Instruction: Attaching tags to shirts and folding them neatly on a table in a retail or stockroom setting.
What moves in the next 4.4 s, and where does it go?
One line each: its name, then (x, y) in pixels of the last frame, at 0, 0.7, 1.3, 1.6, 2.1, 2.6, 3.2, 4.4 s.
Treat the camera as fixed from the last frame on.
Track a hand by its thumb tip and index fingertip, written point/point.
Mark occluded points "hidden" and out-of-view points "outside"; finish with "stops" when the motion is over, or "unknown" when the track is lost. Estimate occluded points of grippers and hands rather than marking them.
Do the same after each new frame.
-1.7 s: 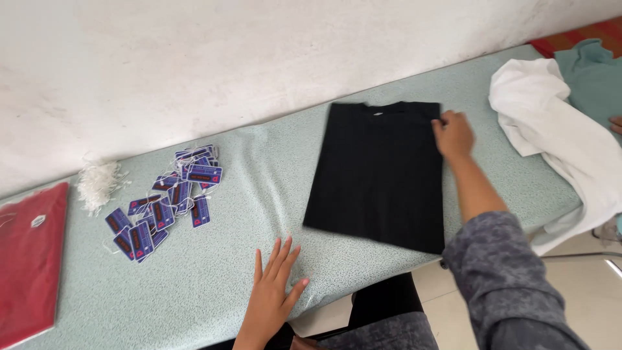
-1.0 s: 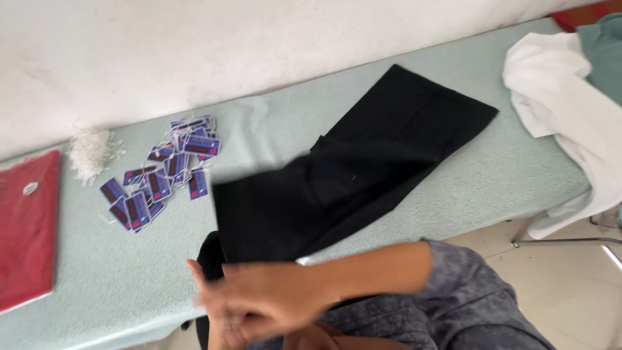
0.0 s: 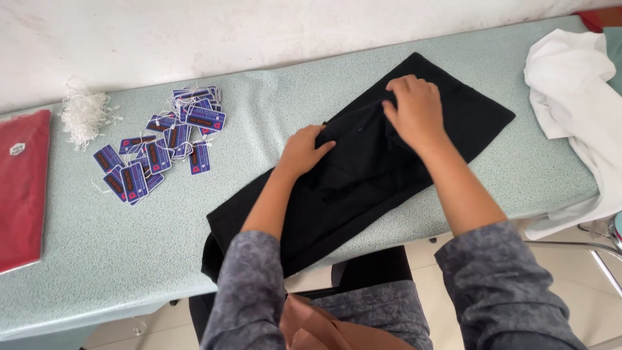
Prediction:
black T-shirt: (360, 165) (355, 165) (354, 165) (353, 168) (354, 168) (359, 164) (361, 167) (327, 159)
left hand: (335, 143)/(327, 129) (324, 146)/(331, 135) (321, 147)/(330, 135) (322, 148)/(329, 136) (323, 147)/(330, 136) (325, 146)/(331, 135) (343, 129)/(348, 128) (115, 62)/(125, 55)
right hand: (387, 102)/(389, 89) (359, 139)/(359, 133) (367, 126)/(366, 126) (357, 134)/(357, 134) (358, 130)/(357, 130) (508, 219)/(506, 212) (430, 179)/(431, 157) (407, 79)/(405, 73)

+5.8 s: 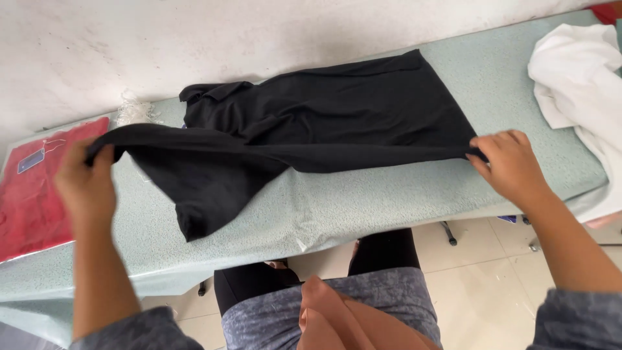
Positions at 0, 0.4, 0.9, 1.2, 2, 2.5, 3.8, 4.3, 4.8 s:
black T-shirt: (306, 136) (332, 172) (330, 186) (335, 186) (331, 193) (333, 156) (325, 175) (327, 172) (329, 170)
left hand: (107, 151)/(106, 144) outside/(218, 343) outside outside outside/(190, 344) (180, 137)/(166, 123) (167, 287)/(166, 287) (173, 281)/(169, 278) (176, 281)/(148, 282)
right hand: (470, 159)/(473, 149) (501, 215)/(497, 211) (529, 206)/(519, 207) (566, 209)/(550, 207) (555, 202)/(534, 201) (501, 142)/(504, 139) (492, 162)/(509, 155) (335, 190)/(331, 170) (249, 173)/(243, 157)

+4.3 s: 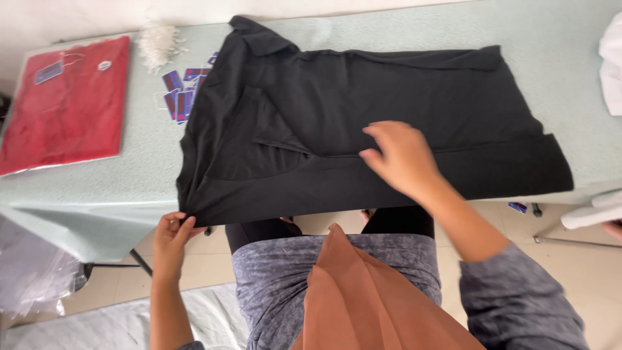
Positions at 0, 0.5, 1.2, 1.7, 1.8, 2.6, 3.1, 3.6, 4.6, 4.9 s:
black T-shirt: (360, 131) (359, 131) (345, 133) (361, 126) (361, 126) (355, 131) (360, 115) (361, 144) (353, 149) (355, 152)
left hand: (190, 219)/(185, 215) (193, 219)/(165, 216) (207, 188)/(183, 169) (252, 166)/(242, 150) (241, 142)/(234, 128) (246, 36)/(252, 29) outside (239, 126)/(240, 126) (191, 96)/(191, 121) (196, 96)/(193, 105)
right hand: (367, 151)/(367, 129) (275, 122)/(270, 103) (292, 203)/(265, 180) (336, 175)/(327, 142) (388, 124)/(386, 102) (495, 40)/(486, 32) (514, 37)/(497, 28) (531, 95)/(501, 87) (496, 70)/(488, 59) (494, 76)/(493, 77)

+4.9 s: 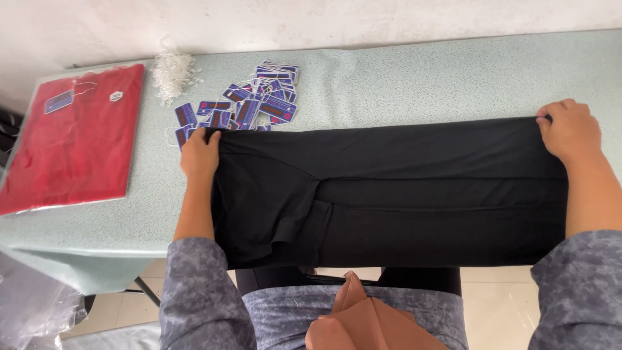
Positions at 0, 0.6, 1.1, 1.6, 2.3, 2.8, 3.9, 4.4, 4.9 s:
black T-shirt: (384, 194) (396, 196) (383, 197) (380, 197) (381, 194) (370, 198) (380, 198) (397, 199) (454, 188)
left hand: (216, 132)/(212, 140) (229, 146)/(225, 137) (227, 148)/(255, 161) (235, 179)/(223, 158) (258, 176)/(225, 145) (207, 281)/(206, 274) (224, 271)/(222, 253) (218, 255)/(218, 227) (513, 246)/(515, 224)
right hand: (541, 117)/(539, 117) (369, 168)/(368, 154) (291, 147)/(290, 142) (313, 150)/(319, 129) (278, 184)/(276, 157) (287, 214)/(281, 181) (251, 216)/(253, 183) (226, 221)/(233, 199) (399, 175)/(366, 159)

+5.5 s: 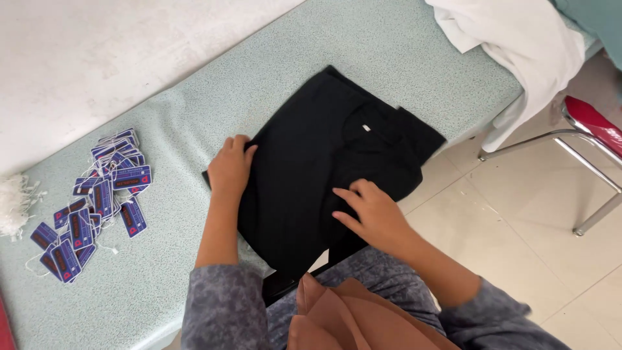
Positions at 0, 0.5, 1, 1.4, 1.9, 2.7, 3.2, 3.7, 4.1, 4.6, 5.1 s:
black T-shirt: (316, 170) (287, 185) (283, 183) (292, 179) (280, 178) (280, 175) (289, 188) (262, 184) stops
left hand: (257, 148)/(248, 143) (205, 173)/(187, 173) (173, 133)/(174, 129) (198, 121)/(189, 126) (176, 136)/(145, 124) (247, 287)/(241, 289) (250, 306)/(238, 294) (273, 207)/(251, 180) (252, 233)/(225, 200) (192, 271)/(173, 255) (185, 271)/(169, 263)
right hand: (336, 214)/(336, 193) (330, 111)/(339, 101) (315, 96)/(313, 85) (297, 79)/(302, 66) (304, 74)/(307, 55) (370, 211)/(373, 208) (384, 215)/(384, 199) (283, 177)/(283, 147) (264, 191)/(266, 159) (169, 212)/(168, 205) (151, 173)/(147, 161)

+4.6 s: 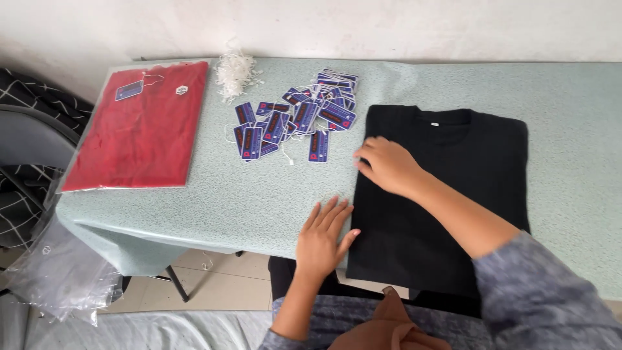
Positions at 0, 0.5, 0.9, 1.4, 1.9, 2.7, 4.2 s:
blue hang tag with string: (336, 115) (339, 116) (413, 150) (469, 221) (481, 220) (489, 222) (460, 219)
blue hang tag with string: hidden hidden (349, 129) (366, 164) (356, 165) (365, 172) (365, 170)
left hand: (362, 230)/(353, 205) (361, 226)/(348, 209) (361, 227)/(352, 209) (369, 184)/(375, 170) (399, 184)/(399, 176) (404, 178)/(403, 177) (403, 187)/(405, 177)
right hand: (358, 166)/(358, 159) (348, 122)/(352, 111) (424, 151)/(416, 147) (480, 205)/(477, 190) (411, 189)/(411, 188) (418, 186)/(415, 185) (433, 175)/(430, 174)

